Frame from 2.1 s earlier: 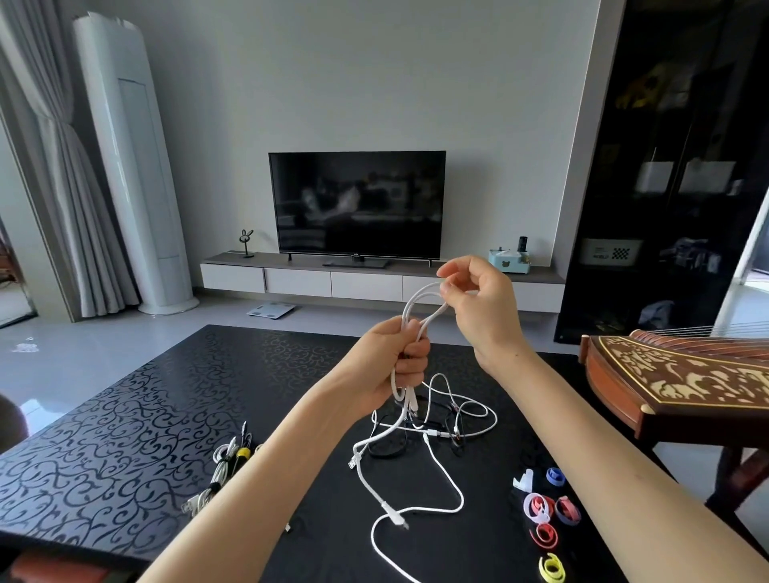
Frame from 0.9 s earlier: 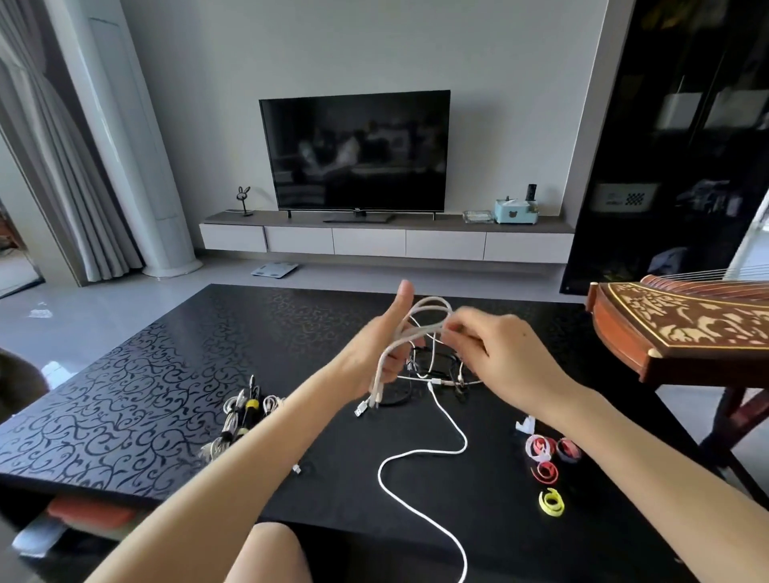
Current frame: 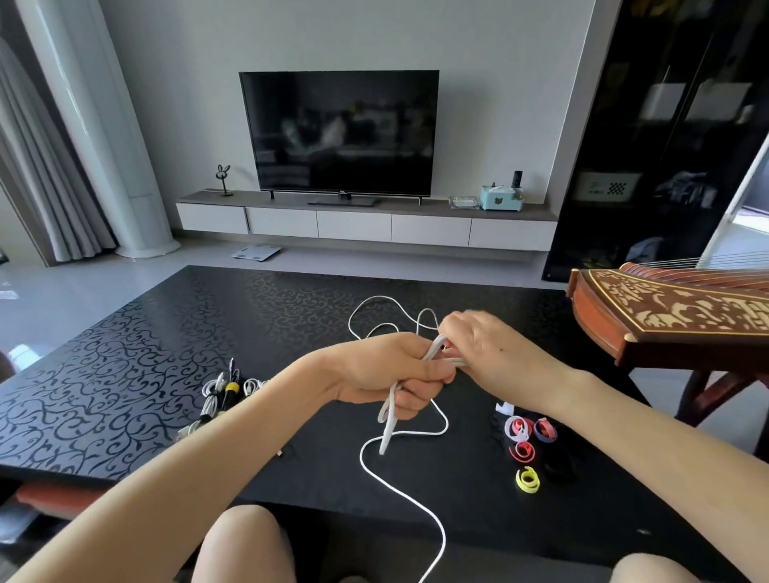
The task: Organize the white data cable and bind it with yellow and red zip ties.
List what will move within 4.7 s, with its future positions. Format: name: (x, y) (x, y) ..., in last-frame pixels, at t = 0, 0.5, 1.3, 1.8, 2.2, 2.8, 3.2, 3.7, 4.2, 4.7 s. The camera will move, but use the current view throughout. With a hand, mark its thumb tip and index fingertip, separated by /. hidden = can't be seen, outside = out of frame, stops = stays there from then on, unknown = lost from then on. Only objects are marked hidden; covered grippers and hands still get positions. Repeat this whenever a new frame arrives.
thick white data cable: (415, 370) (368, 393) (433, 405) (446, 427) (460, 445) (430, 432) (448, 443) (454, 456) (458, 440) (470, 448)
yellow cable tie: (527, 480) (527, 480) (527, 480) (505, 456) (512, 467) (498, 446) (534, 426) (492, 443) (493, 459) (505, 453)
left hand: (454, 373)/(437, 384) (427, 400)/(426, 374) (433, 397)/(430, 424) (474, 417)/(466, 445) (491, 456)/(485, 466) (458, 422)/(457, 428) (446, 402)/(480, 446) (465, 435)/(462, 469) (451, 414)/(453, 435) (466, 408)/(467, 426)
right hand: (449, 351)/(448, 348) (451, 382)/(441, 377) (520, 438)/(518, 436) (494, 458)/(500, 478) (483, 468)/(490, 477) (485, 461)/(480, 488) (508, 435)/(492, 435) (468, 442)/(461, 415) (501, 470)/(495, 437) (501, 457)/(474, 463)

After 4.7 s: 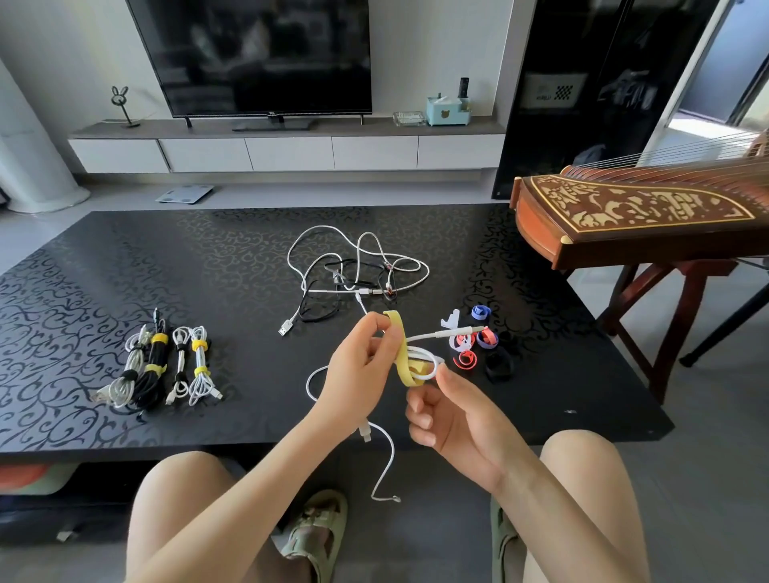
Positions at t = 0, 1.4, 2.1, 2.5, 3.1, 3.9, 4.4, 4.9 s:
thick white data cable: (402, 363) (424, 421) (430, 417) (434, 428) (464, 415) (460, 386) (400, 389) (413, 351)
yellow cable tie: (401, 358) (431, 394) (432, 396) (445, 390) (451, 383) (452, 367) (435, 368) (425, 386)
left hand: (397, 324)/(399, 341) (427, 395)/(421, 406) (430, 396)/(420, 404) (428, 402)/(409, 420) (437, 423)/(430, 450) (430, 388)/(427, 400) (411, 359)/(415, 379) (402, 354)/(396, 373)
right hand: (428, 366)/(404, 376) (446, 373)/(432, 390) (449, 353)/(438, 381) (462, 342)/(460, 358) (444, 312)/(448, 326) (463, 318)/(458, 331) (462, 391)/(444, 380) (447, 426)/(420, 423)

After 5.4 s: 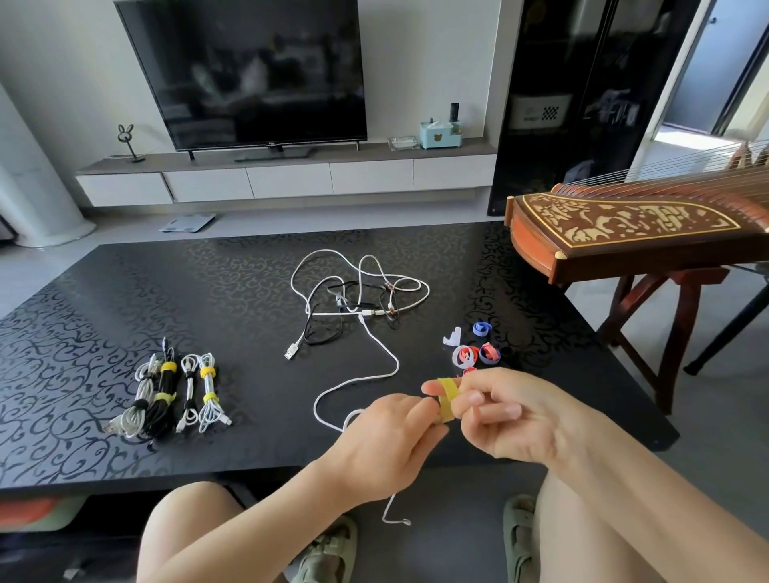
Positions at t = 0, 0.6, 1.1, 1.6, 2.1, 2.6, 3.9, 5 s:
thick white data cable: (353, 417) (399, 396) (396, 400) (421, 380) (492, 351) (397, 396) (421, 399) (424, 387)
yellow cable tie: (447, 399) (435, 367) (428, 370) (433, 384) (438, 351) (429, 351) (423, 428) hidden
left hand: (442, 416)/(424, 423) (427, 365)/(427, 388) (424, 369)/(431, 386) (415, 376)/(412, 402) (427, 367)/(409, 388) (428, 359)/(435, 380) (411, 353)/(457, 390) (450, 375)/(428, 388)
right hand: (453, 403)/(422, 391) (485, 338)/(465, 344) (436, 382)/(425, 397) (439, 398)/(425, 421) (446, 351)/(428, 376) (429, 347)/(415, 356) (430, 424)/(423, 396) (471, 379)/(472, 388)

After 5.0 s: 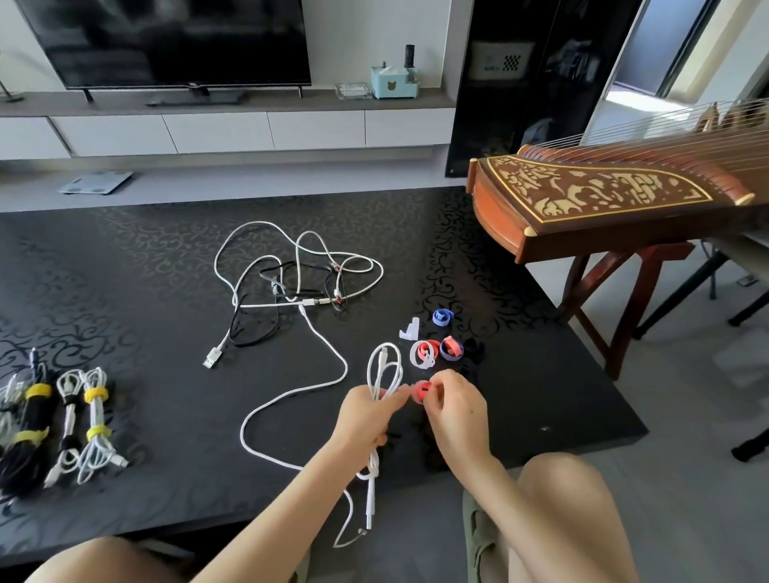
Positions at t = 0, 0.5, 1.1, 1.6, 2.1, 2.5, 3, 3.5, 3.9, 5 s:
thick white data cable: (377, 403) (373, 394) (341, 408) (334, 447) (356, 450) (347, 428) (390, 457) (390, 466) (397, 465) (386, 467)
red cable tie: (422, 392) (416, 394) (393, 483) (429, 423) (372, 464) (366, 453) (429, 466) (417, 462) (413, 466) (405, 466)
left hand: (408, 385)/(381, 405) (399, 387)/(407, 385) (363, 417)/(372, 412) (318, 362)/(387, 438) (368, 391)/(365, 432) (333, 375)/(341, 407) (380, 405)/(379, 433) (391, 415)/(407, 413) (390, 417)/(400, 432) (380, 418)/(384, 439)
right hand: (432, 385)/(434, 396) (426, 393)/(417, 372) (387, 439)/(383, 469) (427, 397)/(429, 431) (362, 406)/(356, 438) (416, 471)/(408, 434) (431, 401)/(421, 393) (424, 400)/(410, 382) (417, 402)/(410, 393) (408, 398)/(400, 393)

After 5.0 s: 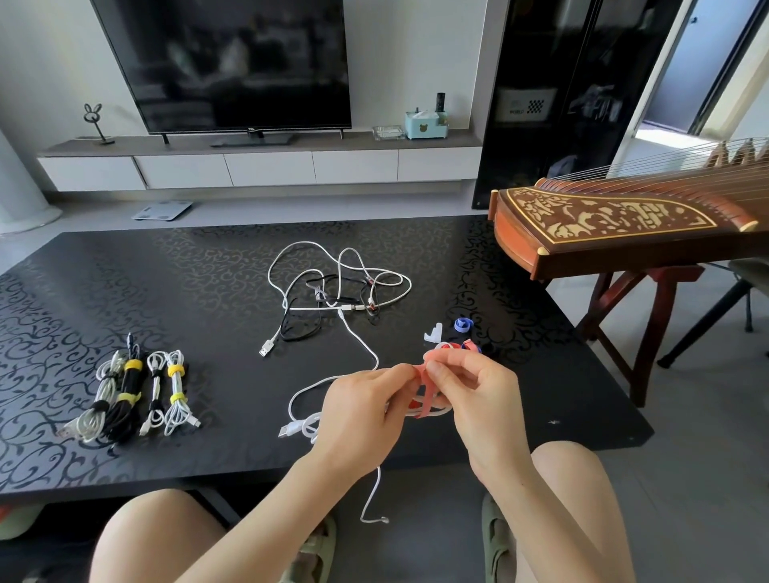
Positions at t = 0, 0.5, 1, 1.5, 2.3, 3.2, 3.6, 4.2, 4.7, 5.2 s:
thick white data cable: (411, 410) (311, 424) (422, 406) (409, 447) (370, 473) (446, 389) (442, 375) (402, 409) (442, 380) (457, 421)
yellow cable tie: hidden hidden hidden (380, 473) hidden hidden hidden (390, 442) hidden hidden
red cable tie: (425, 391) (422, 399) (436, 378) (445, 388) (443, 369) (436, 386) (433, 393) (431, 378) (435, 397) (438, 423)
left hand: (408, 373)/(410, 390) (404, 383)/(410, 404) (418, 393)/(441, 391) (449, 420)/(444, 442) (420, 377)/(420, 386) (440, 387)/(427, 408) (413, 367)/(413, 387) (426, 367)/(431, 401) (418, 385)/(424, 407) (423, 422)/(433, 428)
right hand: (430, 361)/(423, 354) (424, 376)/(418, 366) (442, 373)/(441, 359) (436, 318)/(428, 338) (472, 346)/(446, 374) (428, 407)/(447, 431) (435, 396)/(451, 421) (437, 385)/(447, 419) (454, 387)/(427, 408) (425, 417)/(418, 352)

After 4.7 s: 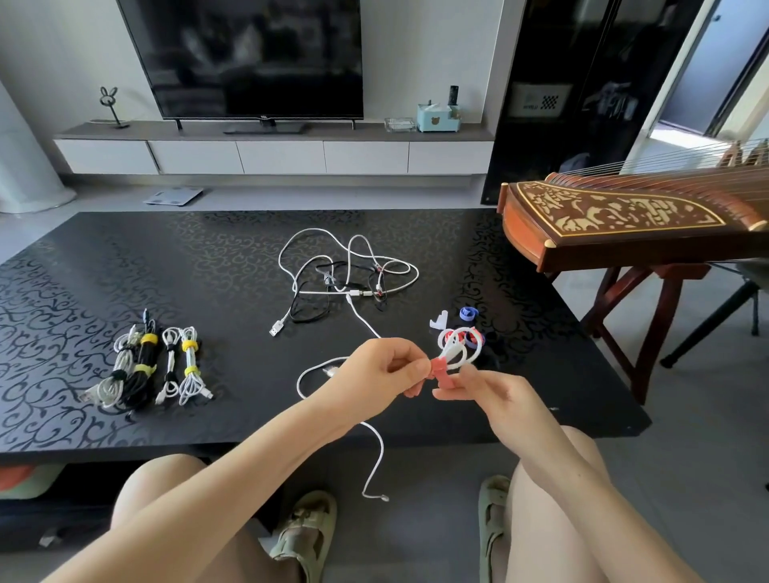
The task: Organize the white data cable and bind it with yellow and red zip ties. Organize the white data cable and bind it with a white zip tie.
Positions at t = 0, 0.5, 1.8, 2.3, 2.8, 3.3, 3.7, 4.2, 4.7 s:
thick white data cable: (447, 356) (461, 392) (416, 339) (415, 415) (361, 439) (382, 434) (402, 370) (217, 360) (192, 343)
yellow cable tie: hidden hidden hidden hidden (365, 433) (351, 459) (394, 341) (219, 333) (190, 335)
red cable tie: (440, 371) (442, 393) (402, 357) (431, 418) (422, 401) (419, 432) hidden hidden hidden
thin white data cable: (365, 323) (365, 323) (365, 323) (365, 323) (365, 323) (365, 323) (365, 323) (365, 323) (360, 307)
left hand: (424, 360)/(429, 381) (428, 391)/(437, 398) (400, 342)/(397, 364) (428, 407)/(416, 409) (424, 388)/(417, 409) (420, 402)/(409, 444) (399, 358)/(417, 378) (217, 330)/(211, 358) (181, 334)/(159, 342)
right hand: (459, 363)/(432, 383) (430, 384)/(425, 329) (475, 385)/(459, 393) (397, 390)/(420, 408) (414, 385)/(427, 406) (404, 417)/(445, 423) (397, 375)/(399, 418) (345, 418)/(363, 402) (358, 372)/(362, 391)

